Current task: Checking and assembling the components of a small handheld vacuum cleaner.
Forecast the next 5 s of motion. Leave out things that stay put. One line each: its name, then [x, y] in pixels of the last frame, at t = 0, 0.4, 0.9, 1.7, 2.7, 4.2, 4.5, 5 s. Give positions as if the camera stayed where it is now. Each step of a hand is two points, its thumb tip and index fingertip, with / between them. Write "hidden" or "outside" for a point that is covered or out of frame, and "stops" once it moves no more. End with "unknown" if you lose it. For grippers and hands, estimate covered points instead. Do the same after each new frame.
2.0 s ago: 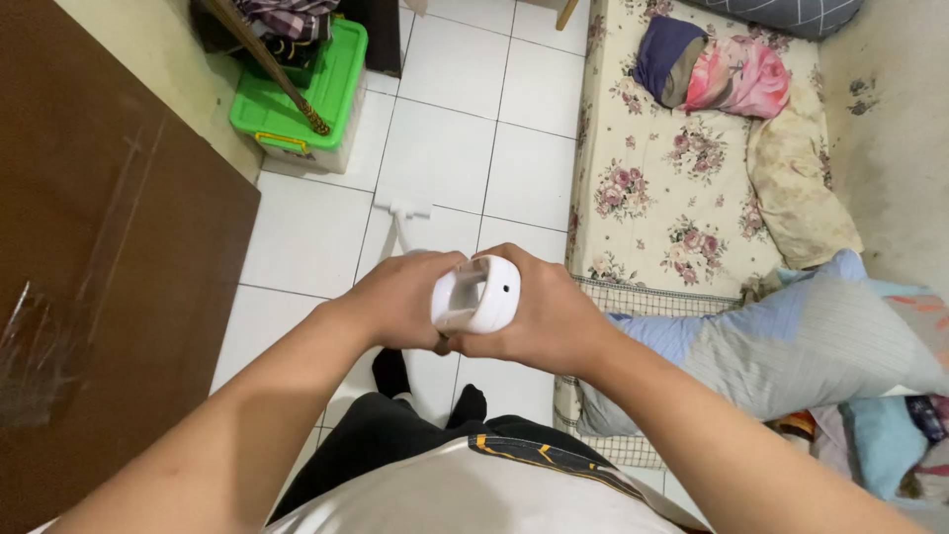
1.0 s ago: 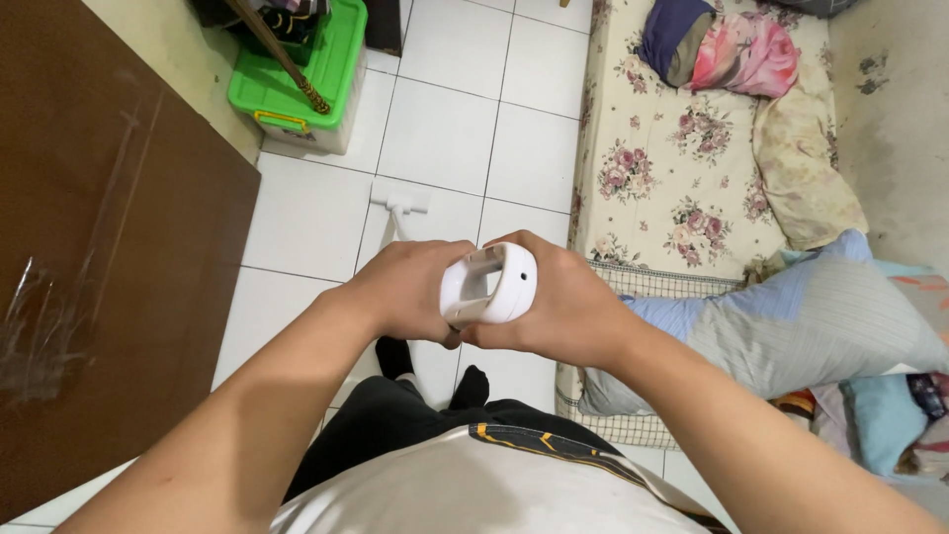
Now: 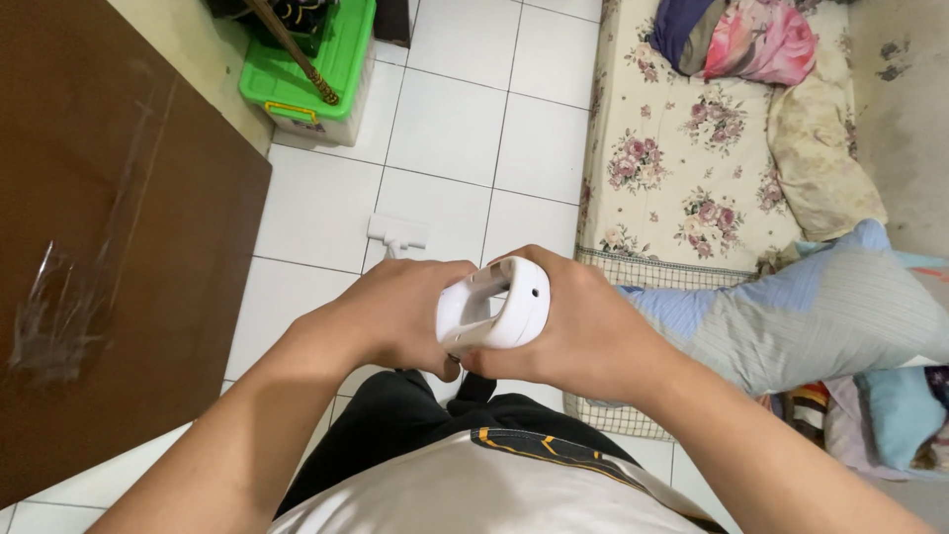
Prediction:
white stick vacuum cleaner: [477, 309] [477, 298] [471, 322] [484, 315] [481, 314] [474, 325] [489, 333] [488, 312]
left hand: [446, 382]/[469, 309] [453, 365]/[477, 289] [443, 399]/[464, 322] [471, 390]/[482, 308] [466, 373]/[483, 302] [456, 382]/[478, 306] [464, 405]/[488, 315] [469, 360]/[494, 282]
right hand: [476, 366]/[496, 290] [475, 351]/[495, 278] [469, 379]/[486, 305] [491, 374]/[498, 293] [479, 371]/[489, 285] [478, 388]/[480, 290] [486, 399]/[496, 301] [463, 364]/[498, 277]

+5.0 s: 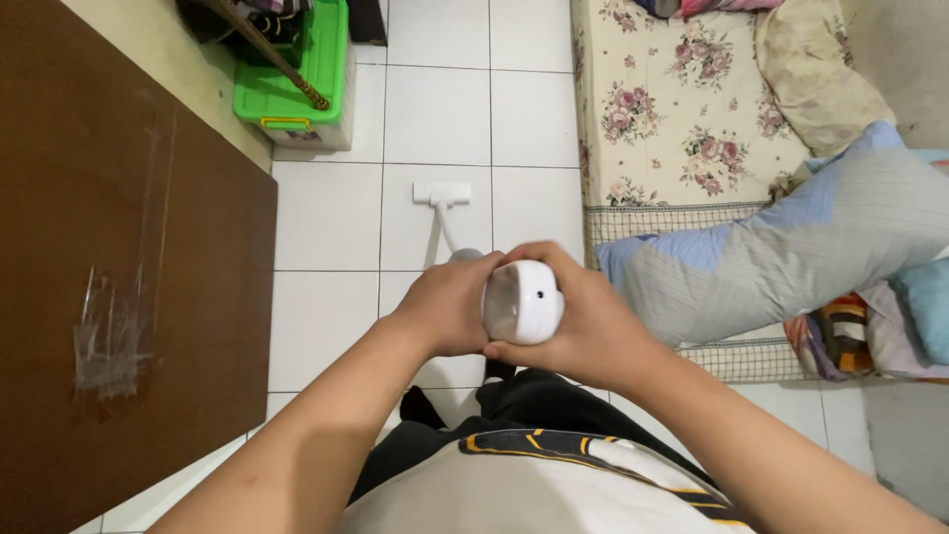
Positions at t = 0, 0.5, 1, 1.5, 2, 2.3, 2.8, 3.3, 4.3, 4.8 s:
white stick vacuum cleaner: [507, 301] [503, 284] [504, 263] [496, 269] [515, 245] [506, 252] [507, 269] [510, 279] [509, 278] [520, 271]
left hand: [499, 352]/[508, 271] [509, 336]/[490, 237] [531, 335]/[473, 234] [526, 327]/[486, 239] [540, 296]/[495, 241] [511, 294]/[470, 239] [484, 250]/[487, 257] [484, 256]/[492, 262] [486, 289]/[488, 271] [523, 326]/[495, 265]
right hand: [491, 354]/[508, 264] [504, 338]/[512, 247] [513, 305]/[512, 219] [509, 322]/[487, 240] [535, 291]/[505, 202] [531, 301]/[502, 214] [520, 313]/[505, 238] [525, 328]/[502, 241] [523, 329]/[498, 248] [539, 317]/[516, 233]

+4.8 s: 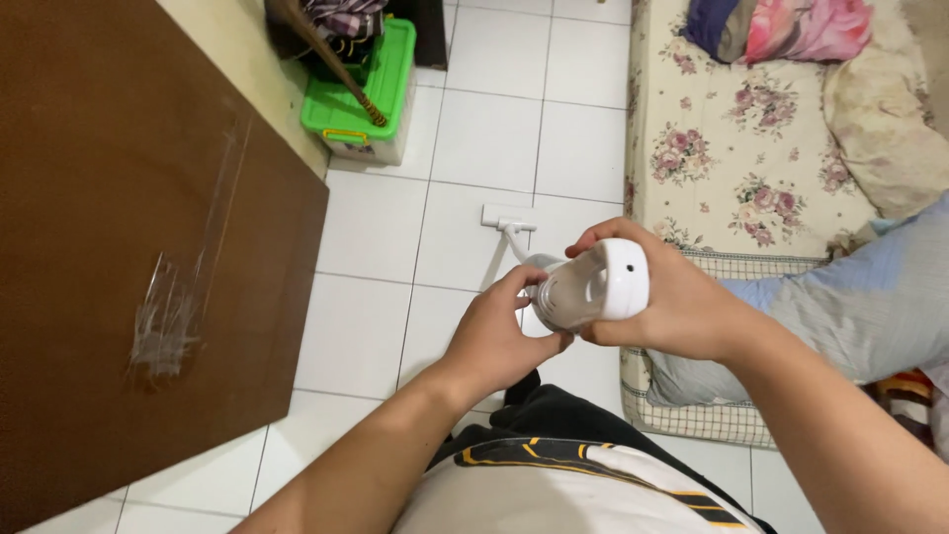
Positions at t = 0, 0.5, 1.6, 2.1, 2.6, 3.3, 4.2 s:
white stick vacuum cleaner: [575, 288] [559, 293] [591, 322] [594, 328] [583, 337] [574, 336] [570, 307]
left hand: [571, 343]/[549, 280] [559, 368]/[520, 287] [571, 399]/[587, 315] [559, 409]/[598, 316] [551, 400]/[581, 315] [542, 396]/[583, 316] [539, 390]/[548, 333]
right hand: [591, 335]/[577, 250] [570, 339]/[569, 260] [591, 368]/[587, 284] [585, 375]/[586, 293] [579, 384]/[591, 296] [568, 384]/[575, 297] [572, 357]/[557, 269]

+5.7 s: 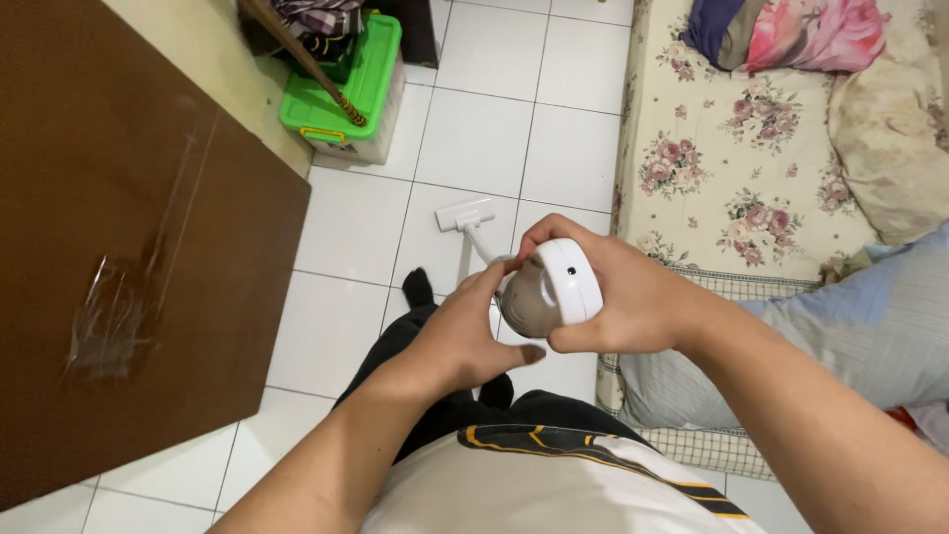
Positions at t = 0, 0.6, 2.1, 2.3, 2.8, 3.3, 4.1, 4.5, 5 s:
white stick vacuum cleaner: [534, 295] [514, 276] [507, 225] [504, 226] [536, 219] [572, 204] [587, 216] [598, 202] [605, 204]
left hand: [539, 358]/[518, 261] [521, 340]/[510, 257] [515, 299]/[499, 226] [512, 293]/[498, 227] [522, 288]/[528, 232] [549, 282]/[549, 222] [585, 292]/[584, 210] [586, 272]/[593, 176] [597, 261]/[602, 170]
right hand: [558, 338]/[522, 260] [521, 328]/[500, 241] [493, 194]/[501, 168] [482, 207]/[491, 174] [534, 190]/[546, 168] [538, 190]/[593, 144] [598, 204]/[603, 162] [620, 190]/[629, 155] [629, 184]/[637, 148]

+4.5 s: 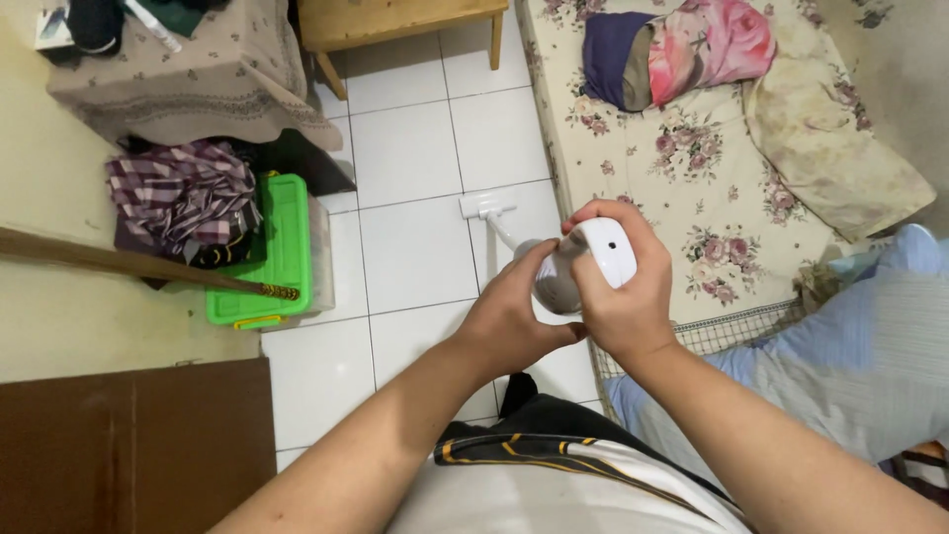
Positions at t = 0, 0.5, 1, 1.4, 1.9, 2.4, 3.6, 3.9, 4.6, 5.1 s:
white stick vacuum cleaner: [569, 268] [576, 268] [586, 275] [582, 258] [575, 260] [575, 262] [569, 267] [576, 285] [570, 297] [560, 281]
left hand: [584, 335]/[555, 242] [590, 323]/[561, 234] [608, 341]/[575, 246] [586, 319]/[555, 240] [582, 315]/[551, 239] [591, 320]/[546, 240] [578, 339]/[540, 243] [584, 365]/[570, 267] [566, 374]/[573, 297] [569, 356]/[567, 278]
right hand: [585, 255]/[580, 221] [591, 247]/[586, 213] [610, 251]/[604, 213] [602, 237]/[598, 199] [595, 236]/[588, 196] [601, 237]/[589, 198] [587, 243]/[578, 207] [580, 260]/[562, 214] [586, 267]/[571, 233] [557, 259]/[551, 228]

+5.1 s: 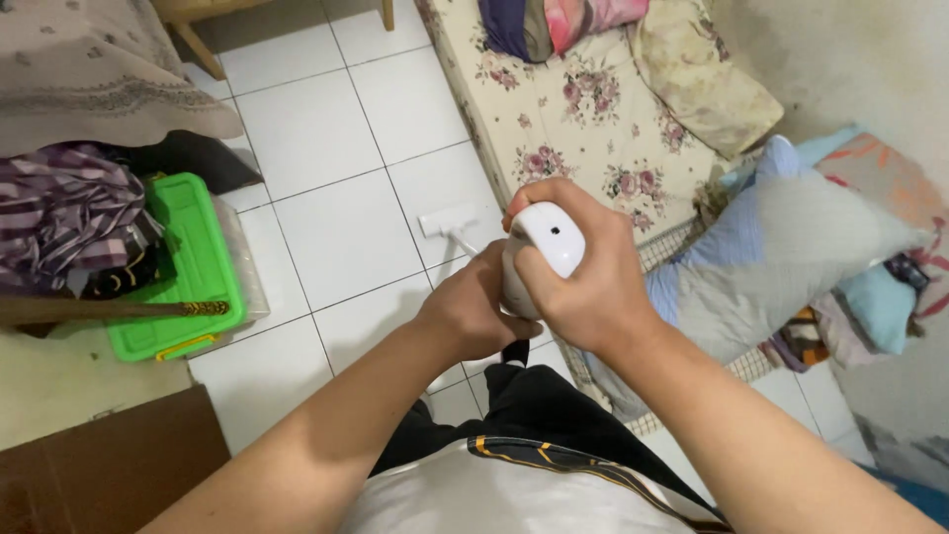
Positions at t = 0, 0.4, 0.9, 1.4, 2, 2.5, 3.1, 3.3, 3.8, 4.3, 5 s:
white stick vacuum cleaner: [525, 264] [555, 244] [574, 239] [633, 254] [634, 263] [626, 264] [588, 275] [566, 277] [567, 290] [570, 282] [609, 342]
left hand: [537, 335]/[525, 253] [576, 324]/[549, 246] [599, 293]/[564, 224] [672, 319]/[653, 245] [659, 323]/[599, 227] [653, 335]/[594, 229] [601, 355]/[583, 236] [574, 351]/[572, 256] [563, 367]/[570, 269] [568, 351]/[583, 290] [612, 404]/[606, 333]
right hand: [530, 249]/[519, 213] [557, 227]/[545, 192] [595, 234]/[584, 199] [661, 242]/[646, 196] [670, 240]/[653, 203] [653, 257]/[643, 223] [618, 278]/[604, 232] [595, 279]/[578, 240] [602, 293]/[586, 243] [600, 270]/[574, 230] [633, 346]/[609, 304]

